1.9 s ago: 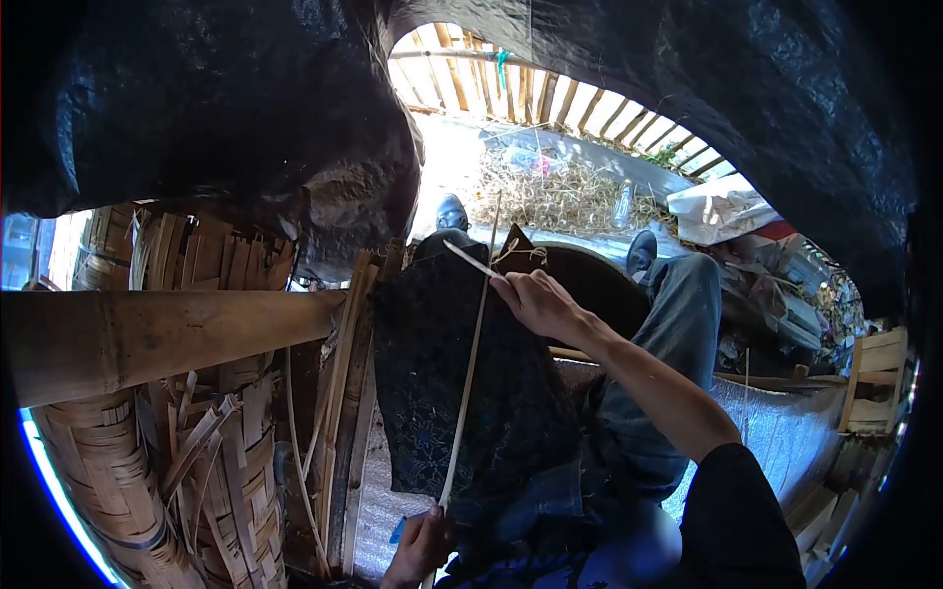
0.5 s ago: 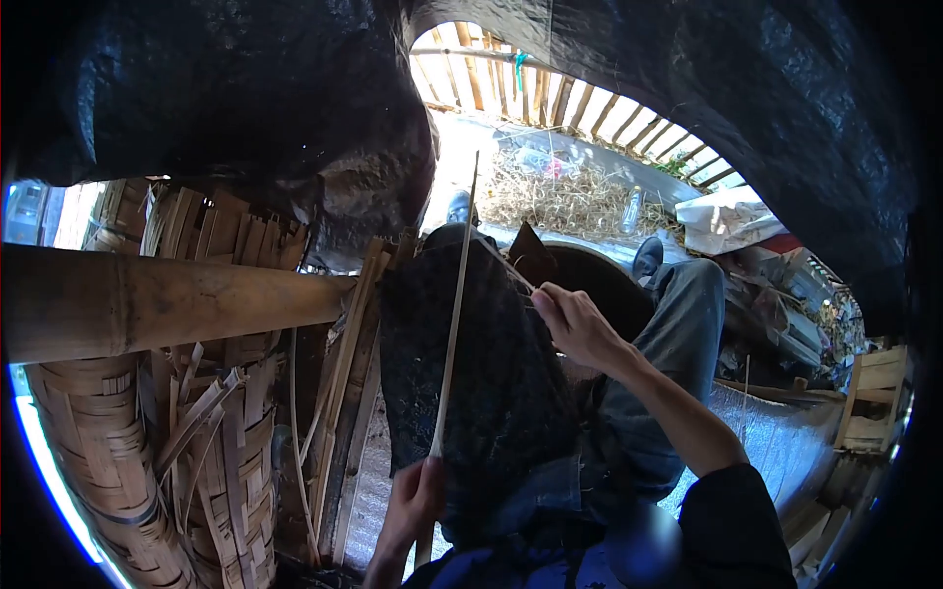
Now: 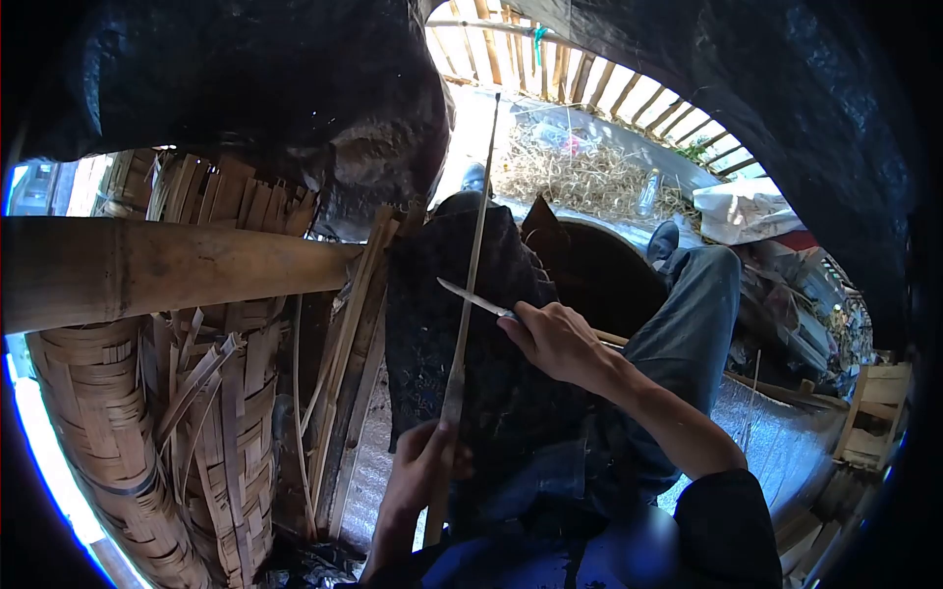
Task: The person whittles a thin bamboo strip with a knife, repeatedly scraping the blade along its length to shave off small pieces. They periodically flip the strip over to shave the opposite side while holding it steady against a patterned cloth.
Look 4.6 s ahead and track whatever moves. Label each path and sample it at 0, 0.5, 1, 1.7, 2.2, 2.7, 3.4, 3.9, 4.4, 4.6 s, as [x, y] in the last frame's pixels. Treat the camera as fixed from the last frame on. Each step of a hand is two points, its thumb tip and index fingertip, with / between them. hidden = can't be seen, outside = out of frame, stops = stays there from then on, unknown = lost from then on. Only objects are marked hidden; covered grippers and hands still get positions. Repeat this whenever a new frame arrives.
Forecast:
thin bamboo strip: [466, 312] [501, 311] [499, 303] [479, 329] [481, 318] [488, 306] [491, 307] [490, 297] [493, 294] [496, 288]
small knife: [498, 311] [510, 323] [513, 325] [501, 314] [500, 308] [500, 295] [499, 269] [505, 278] [517, 220] [513, 232]
left hand: [443, 415]/[465, 431] [480, 406]/[497, 428] [469, 402]/[492, 422] [463, 395]/[478, 409] stops
right hand: [503, 324]/[530, 329] [513, 335]/[544, 347] [521, 337]/[548, 349] [507, 322]/[540, 345] [504, 315]/[538, 339] [511, 301]/[540, 325] [507, 274]/[537, 300] [509, 284]/[538, 305] [522, 230]/[547, 262] [522, 243]/[542, 270]

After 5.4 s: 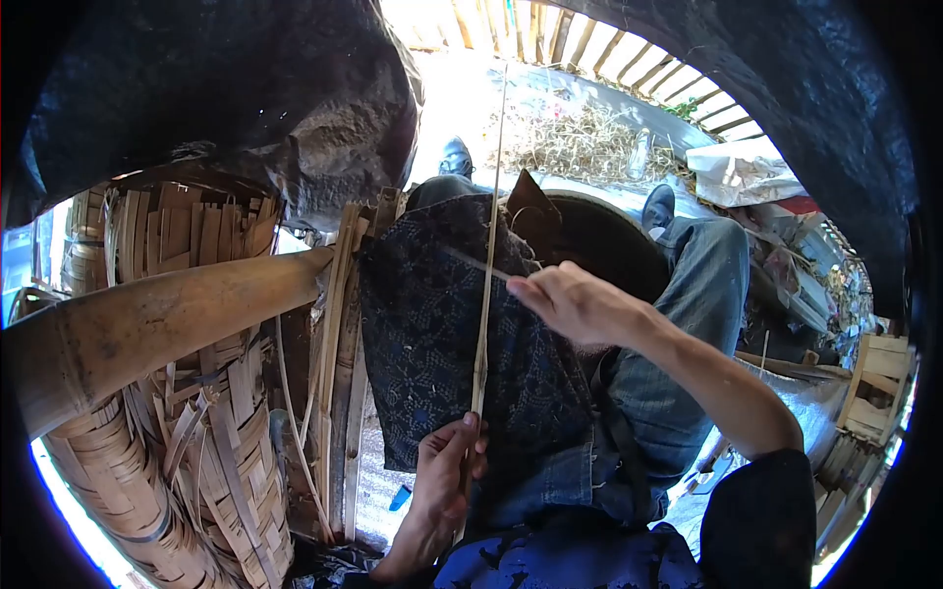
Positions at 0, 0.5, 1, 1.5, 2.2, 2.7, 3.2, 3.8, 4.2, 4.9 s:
thin bamboo strip: [483, 299] [484, 305] [489, 298] [484, 312] [482, 296] [453, 323] [455, 348] [457, 352] [464, 331] [452, 312]
small knife: [498, 274] [498, 293] [500, 285] [501, 263] [499, 203] [471, 307] [475, 308] [486, 250] [477, 290] [548, 111]
right hand: [513, 289]/[551, 314] [501, 301]/[544, 325] [507, 290]/[546, 314] [506, 269]/[544, 299] [506, 215]/[537, 246] [484, 325]/[520, 329] [485, 318]/[527, 328] [490, 266]/[522, 286] [486, 300]/[527, 318] [529, 130]/[539, 150]

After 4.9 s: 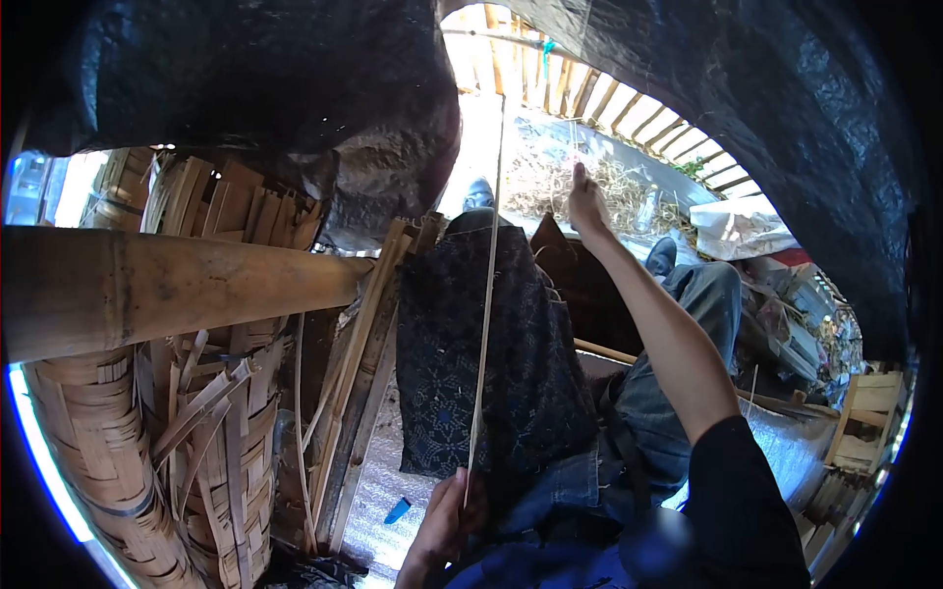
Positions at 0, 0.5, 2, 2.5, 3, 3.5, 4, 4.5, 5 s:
thin bamboo strip: [486, 324] [494, 344] [475, 379] [496, 346] [493, 339] [490, 348] [486, 356] [486, 366] [502, 347]
small knife: [578, 162] [518, 329] [546, 181] [526, 330] [513, 325] [506, 309] [499, 306] [557, 189] [530, 321]
left hand: [461, 467]/[474, 490] [460, 422]/[481, 455] [448, 521]/[453, 551] [469, 429]/[484, 466] [471, 428]/[484, 466] [468, 441]/[476, 480] [467, 463]/[473, 501] [453, 514]/[468, 541] [482, 434]/[490, 470]
right hand: [561, 177]/[565, 195] [528, 342]/[554, 349] [537, 185]/[545, 195] [539, 338]/[559, 348] [522, 335]/[550, 350] [512, 319]/[543, 336] [507, 314]/[540, 330] [565, 203]/[550, 190] [542, 330]/[564, 341]

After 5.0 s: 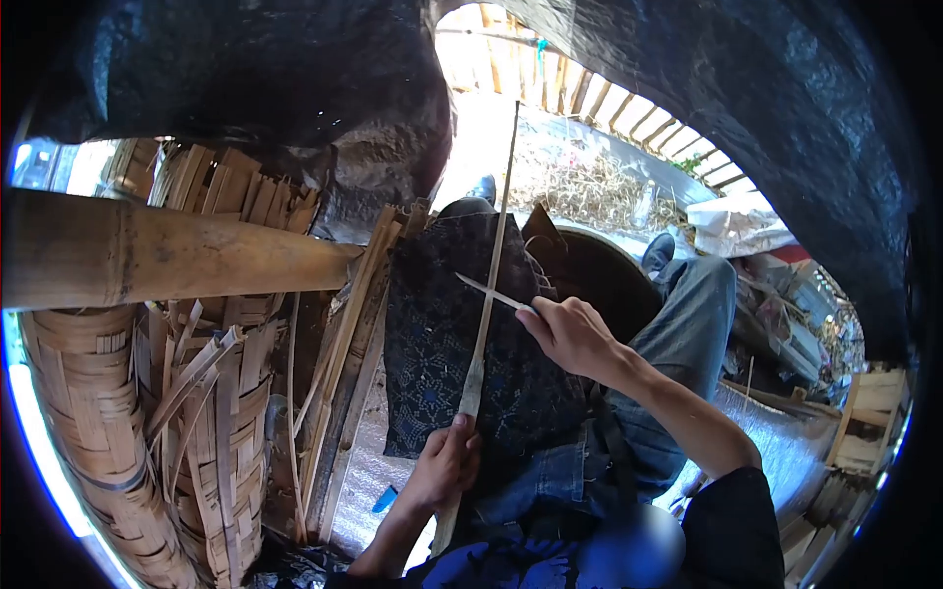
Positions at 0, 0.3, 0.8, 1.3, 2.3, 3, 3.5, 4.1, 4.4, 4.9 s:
thin bamboo strip: [483, 327] [480, 331] [475, 336] [479, 333] [488, 340] [506, 326] [460, 331] [457, 333] [482, 348] [487, 333]
small knife: [513, 302] [510, 301] [498, 297] [508, 292] [498, 287] [556, 256] [494, 316] [482, 317] [498, 269] [514, 305]
left hand: [462, 414]/[470, 452] [466, 422]/[474, 455] [461, 425]/[472, 457] [458, 417]/[469, 457] [463, 434]/[475, 468] [472, 447]/[480, 485] [440, 462]/[451, 497] [443, 459]/[454, 494] [455, 476]/[462, 510] [457, 459]/[462, 497]
right hand: [523, 311]/[547, 324] [515, 309]/[545, 331] [499, 303]/[530, 325] [511, 304]/[537, 315] [499, 298]/[526, 309] [555, 267]/[563, 286] [501, 328]/[533, 334] [485, 329]/[520, 338] [496, 292]/[526, 306] [519, 313]/[545, 329]

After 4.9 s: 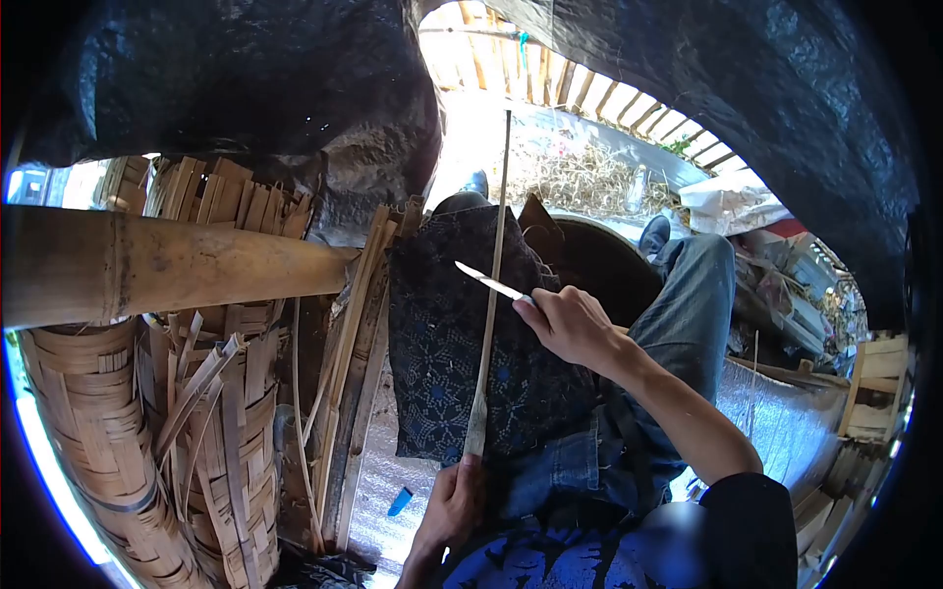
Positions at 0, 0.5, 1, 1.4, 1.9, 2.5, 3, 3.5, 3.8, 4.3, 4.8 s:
thin bamboo strip: [489, 324] [485, 333] [481, 345] [481, 347] [479, 335] [481, 328] [479, 348] [478, 373] [444, 375] [487, 327] [499, 329]
small knife: [514, 294] [507, 298] [518, 232] [502, 271] [494, 262] [499, 307] [495, 272] [494, 237] [565, 155] [509, 318] [515, 323]
left hand: [469, 454]/[476, 492] [469, 458]/[479, 492] [457, 490]/[470, 521] [459, 488]/[468, 514] [470, 461]/[481, 477] [473, 453]/[481, 474] [468, 474]/[475, 495] [467, 507]/[477, 526] [449, 504]/[467, 525] [480, 403]/[483, 432] [501, 410]/[490, 430]
right hand: [520, 302]/[547, 317] [510, 305]/[544, 323] [520, 246]/[538, 271] [506, 276]/[539, 302] [499, 274]/[527, 288] [506, 312]/[542, 331] [501, 278]/[538, 299] [503, 245]/[530, 265] [566, 169]/[558, 203] [514, 328]/[542, 336] [519, 332]/[550, 350]

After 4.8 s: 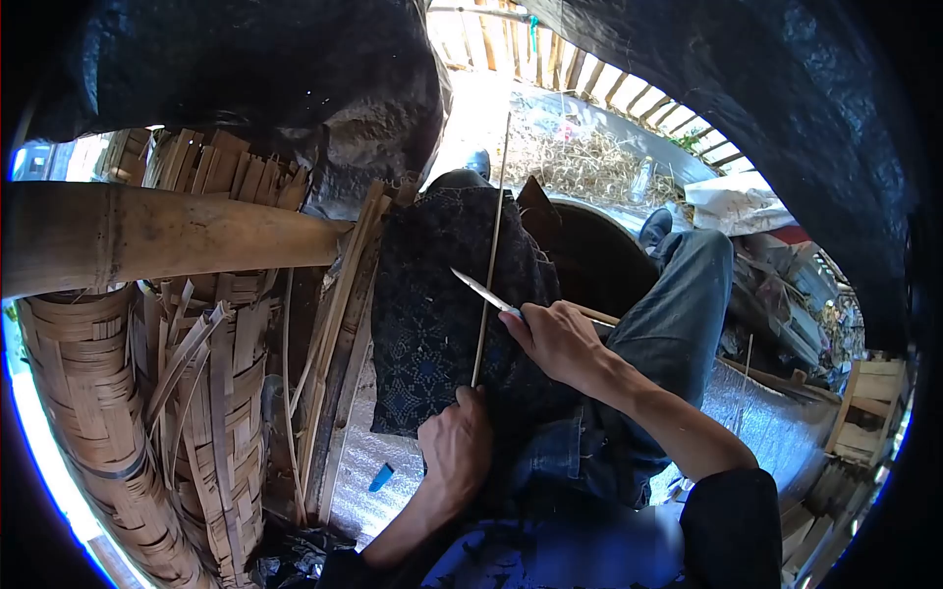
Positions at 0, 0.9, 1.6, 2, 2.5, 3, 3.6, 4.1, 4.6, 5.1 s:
thin bamboo strip: [485, 309] [448, 329] [450, 325] [450, 318] [448, 331] [446, 318] [503, 300] [503, 310] [498, 313] [435, 330]
small knife: [501, 305] [476, 304] [468, 277] [471, 256] [481, 204] [510, 174] [512, 313] [510, 297] [527, 228] [472, 284]
left hand: [481, 391]/[469, 411] [433, 366]/[437, 400] [438, 371]/[444, 405] [436, 375]/[440, 411] [429, 420]/[433, 459] [437, 398]/[448, 436] [490, 392]/[479, 408] [491, 394]/[478, 410] [480, 416]/[471, 437] [425, 344]/[434, 380]
right hand: [504, 314]/[536, 334] [483, 313]/[518, 324] [474, 288]/[514, 306] [476, 261]/[515, 280] [486, 214]/[514, 231] [518, 192]/[523, 189] [518, 324]/[550, 343] [512, 302]/[537, 323] [531, 235]/[540, 257] [484, 290]/[515, 306]

